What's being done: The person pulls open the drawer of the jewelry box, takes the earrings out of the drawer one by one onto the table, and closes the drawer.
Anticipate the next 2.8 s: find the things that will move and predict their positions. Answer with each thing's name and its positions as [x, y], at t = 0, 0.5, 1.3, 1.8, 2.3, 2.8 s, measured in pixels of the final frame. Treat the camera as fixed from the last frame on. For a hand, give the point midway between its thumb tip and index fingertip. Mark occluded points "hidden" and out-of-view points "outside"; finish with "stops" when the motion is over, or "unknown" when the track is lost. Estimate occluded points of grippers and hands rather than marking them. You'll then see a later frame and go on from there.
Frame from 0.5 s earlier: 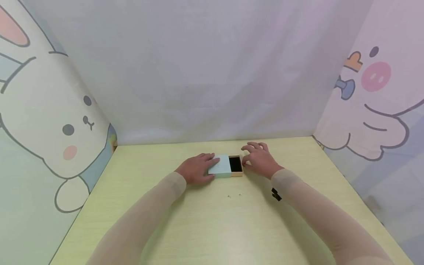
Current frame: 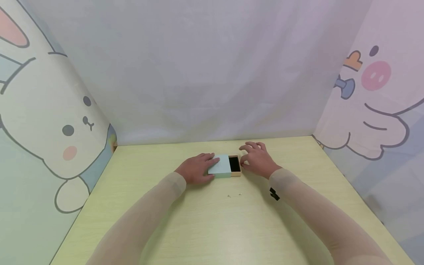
right hand: [243, 168] [241, 167] [236, 168] [233, 167] stops

